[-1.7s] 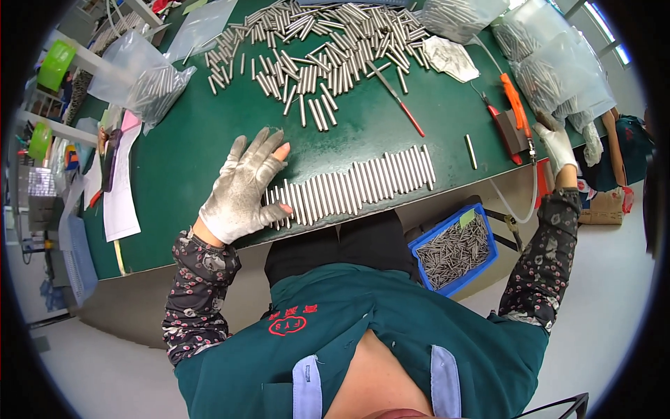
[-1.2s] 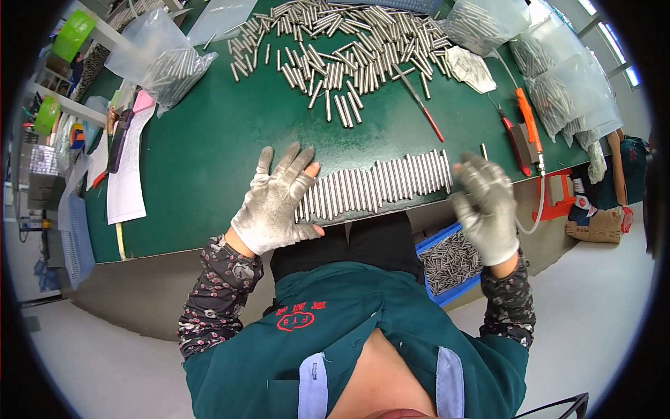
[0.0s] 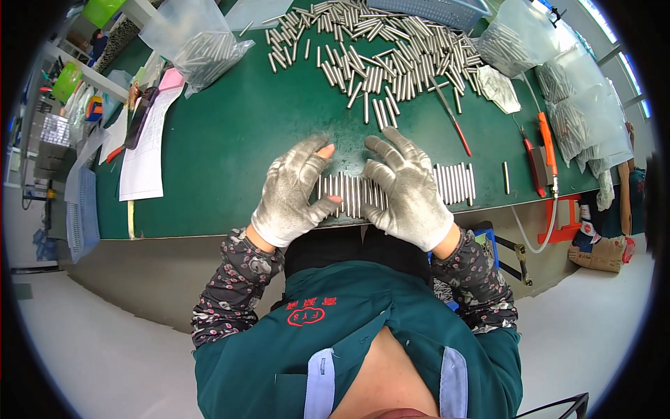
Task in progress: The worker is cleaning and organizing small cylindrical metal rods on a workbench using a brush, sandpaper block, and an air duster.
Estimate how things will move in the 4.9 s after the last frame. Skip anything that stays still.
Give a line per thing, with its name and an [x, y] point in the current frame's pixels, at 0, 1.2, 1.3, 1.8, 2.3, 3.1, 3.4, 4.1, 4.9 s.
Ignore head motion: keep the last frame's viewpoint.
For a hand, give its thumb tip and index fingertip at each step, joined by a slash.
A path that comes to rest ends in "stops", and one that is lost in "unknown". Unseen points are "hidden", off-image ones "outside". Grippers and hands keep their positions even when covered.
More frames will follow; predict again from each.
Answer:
bunch of metal rods: [361, 193] [397, 194] stops
single metal rod: hidden [380, 184] [380, 181] [370, 172] [390, 163] [431, 142] stops
brown sanding block: [542, 166] [542, 166] [542, 166] [542, 166] [542, 166] [538, 160] [537, 160] [552, 172] [453, 143]
left hand: [345, 201]/[329, 146] [384, 206]/[378, 168] [384, 209]/[379, 168] [385, 203]/[361, 147] [397, 176]/[391, 141] [428, 131]/[426, 131] [428, 130]/[424, 132] [428, 130]/[426, 129] [429, 127]/[427, 126]
right hand: [369, 204]/[370, 170] [365, 202]/[367, 191] [369, 193]/[370, 192] [380, 190]/[365, 173] [394, 184]/[382, 178] [527, 169]/[547, 156] [533, 169]/[550, 154] [547, 178]/[557, 164] [444, 166]/[455, 131]

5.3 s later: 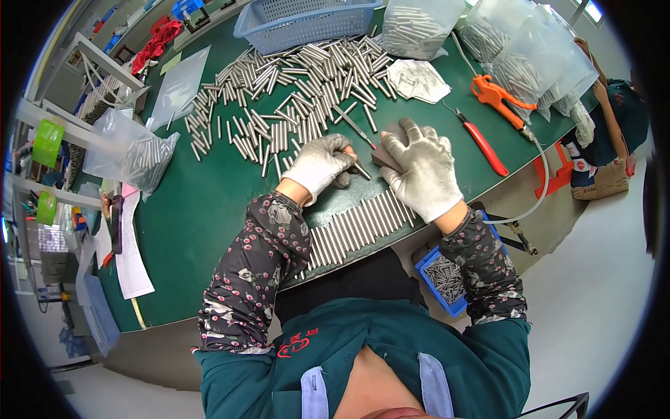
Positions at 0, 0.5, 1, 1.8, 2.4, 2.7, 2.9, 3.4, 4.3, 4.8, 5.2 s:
single metal rod: [361, 171] [362, 172] [361, 172] [363, 171] [364, 169] [366, 169] [367, 170] [365, 167] [361, 162] [367, 164] [414, 195]
brown sanding block: [389, 153] [389, 154] [389, 153] [370, 172] [393, 150] [380, 160] [389, 152] [380, 159] [384, 160] [473, 125] [479, 130]
red-handled needle file: [362, 135] [375, 128] [380, 122] [389, 125] [403, 112] stops
left hand: [352, 158]/[351, 159] [356, 158]/[354, 158] [356, 155]/[355, 156] [360, 154]/[357, 154] [361, 152]/[353, 162] [360, 150]/[351, 163] [363, 150]/[352, 164] [362, 146]/[350, 160] [362, 150]/[348, 161] [367, 143]/[356, 157] [407, 182]/[407, 172]
right hand: [381, 176]/[383, 140] [379, 181]/[380, 146] [383, 182]/[383, 141] [377, 182]/[377, 147] [387, 174]/[387, 142] [384, 177]/[384, 146] [385, 174]/[386, 143] [382, 180]/[381, 146] [389, 176]/[389, 147] [467, 137]/[483, 109] [476, 174]/[475, 159]

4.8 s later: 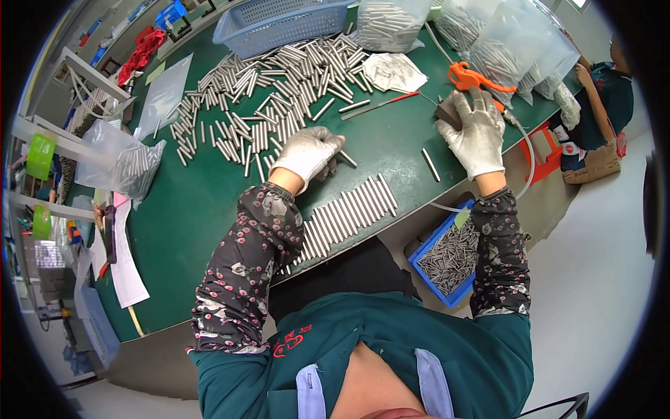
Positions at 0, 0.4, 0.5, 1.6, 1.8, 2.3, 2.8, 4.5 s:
bunch of metal rods: [337, 222] [337, 222] [337, 222] [325, 226] [321, 227] [314, 232] [307, 236] [308, 250]
single metal rod: [347, 158] [396, 186] [393, 189] hidden hidden hidden hidden hidden
left hand: [345, 138]/[336, 152] [387, 173]/[387, 163] [383, 175]/[386, 166] [299, 222]/[292, 169] [259, 249]/[241, 207] [256, 273]/[235, 254] [282, 281]/[256, 254] [279, 271]/[328, 234]
right hand: [446, 125]/[459, 96] [456, 161]/[455, 145] [450, 166]/[448, 154] [395, 214]/[392, 178] [392, 215]/[387, 176] [371, 186]/[362, 160] [347, 210]/[336, 192] [303, 272]/[294, 252]

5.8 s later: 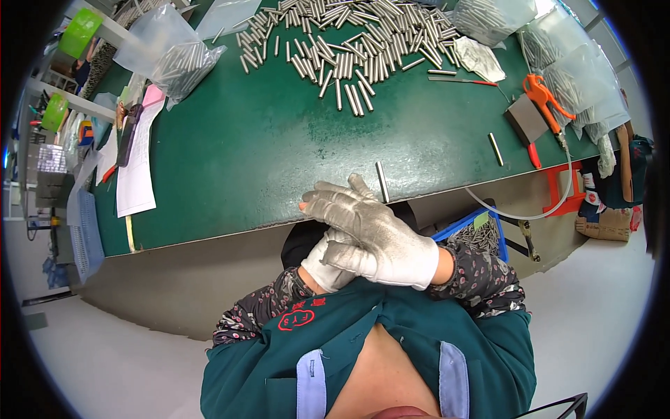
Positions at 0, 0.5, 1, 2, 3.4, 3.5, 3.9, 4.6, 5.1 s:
bunch of metal rods: hidden [320, 200] [317, 142] [334, 144] [353, 135] [351, 136] [355, 140] [311, 144] [317, 244]
single metal rod: [382, 181] [382, 178] [347, 159] hidden hidden hidden hidden hidden hidden
left hand: [344, 233]/[366, 214] [323, 219]/[344, 185] [339, 163]/[337, 133] [352, 168]/[343, 116] [365, 159]/[350, 82] [362, 158]/[353, 85] [363, 159]/[356, 85] [341, 162]/[305, 97] [344, 269]/[323, 204]
right hand: [321, 264]/[309, 204] [381, 162]/[392, 156] [333, 137]/[338, 121] [346, 158]/[347, 128] [366, 149]/[365, 120] [368, 150]/[366, 121] [369, 153]/[361, 117] [532, 91]/[533, 77] [546, 120]/[544, 112]

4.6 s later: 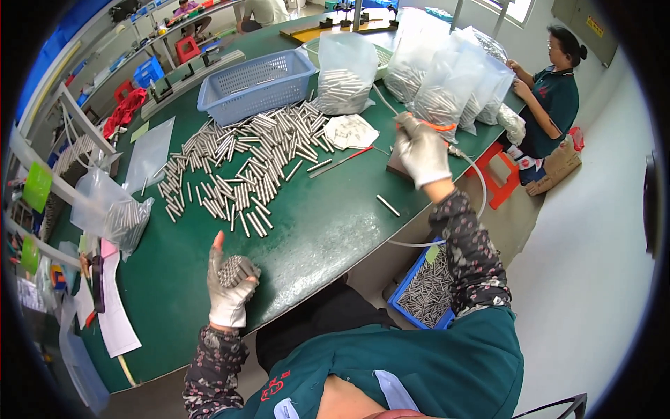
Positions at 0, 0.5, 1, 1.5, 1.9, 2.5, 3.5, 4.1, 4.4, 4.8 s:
bunch of metal rods: [236, 272] [272, 345] [305, 339] [303, 344] [306, 347] [308, 351] [311, 345] stops
orange air duster gun: [434, 126] [420, 124] [504, 109] [498, 264] [369, 308] [357, 319] [389, 296] [370, 309] [367, 319] [369, 317]
left hand: [259, 280]/[220, 233] [300, 357]/[266, 313] [321, 347]/[309, 327] [316, 352]/[307, 331] [324, 359]/[301, 318] [325, 368]/[316, 338] [317, 356]/[315, 327] [319, 355]/[315, 337] stops
right hand: [403, 133]/[399, 120] [440, 139]/[436, 133] [499, 127]/[499, 111] [495, 259]/[490, 258] [375, 308]/[379, 302] [370, 311]/[360, 296] [404, 312]/[404, 306] [387, 328]/[398, 310] [383, 332]/[392, 313] [384, 333]/[393, 314]

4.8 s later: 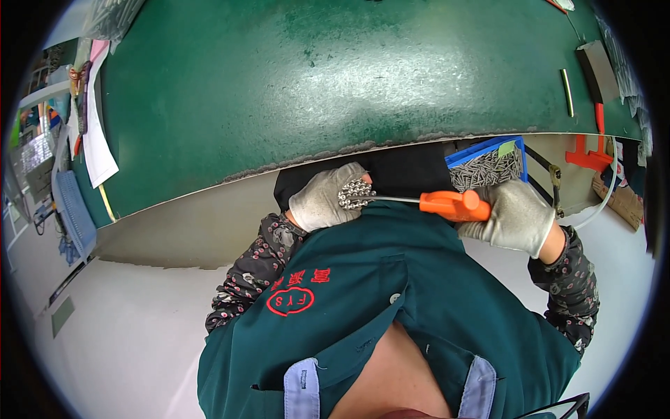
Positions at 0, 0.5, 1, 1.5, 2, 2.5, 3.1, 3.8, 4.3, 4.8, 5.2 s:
bunch of metal rods: [355, 194] [356, 193] [357, 191] [357, 192] [357, 192] [357, 192] [359, 193] [358, 196] [348, 187] [340, 185] [331, 169]
orange air duster gun: [454, 205] [467, 196] [462, 190] [471, 200] [472, 194] [483, 208] [471, 198] [464, 194] [537, 171] [601, 80] [599, 88]
left hand: [357, 206]/[365, 183] [358, 207]/[363, 183] [357, 210]/[363, 182] [356, 208]/[363, 181] [360, 203]/[365, 181] [359, 209]/[366, 182] [359, 208]/[366, 184] [360, 211]/[363, 184] [350, 198]/[357, 176] [345, 198]/[347, 178] [343, 188]/[342, 161]
right hand: [458, 236]/[475, 214] [469, 228]/[483, 209] [468, 216]/[489, 205] [479, 231]/[493, 209] [476, 222]/[492, 208] [485, 235]/[502, 222] [477, 231]/[491, 213] [470, 221]/[491, 208] [530, 204]/[529, 176] [602, 86]/[603, 85] [617, 97]/[617, 90]

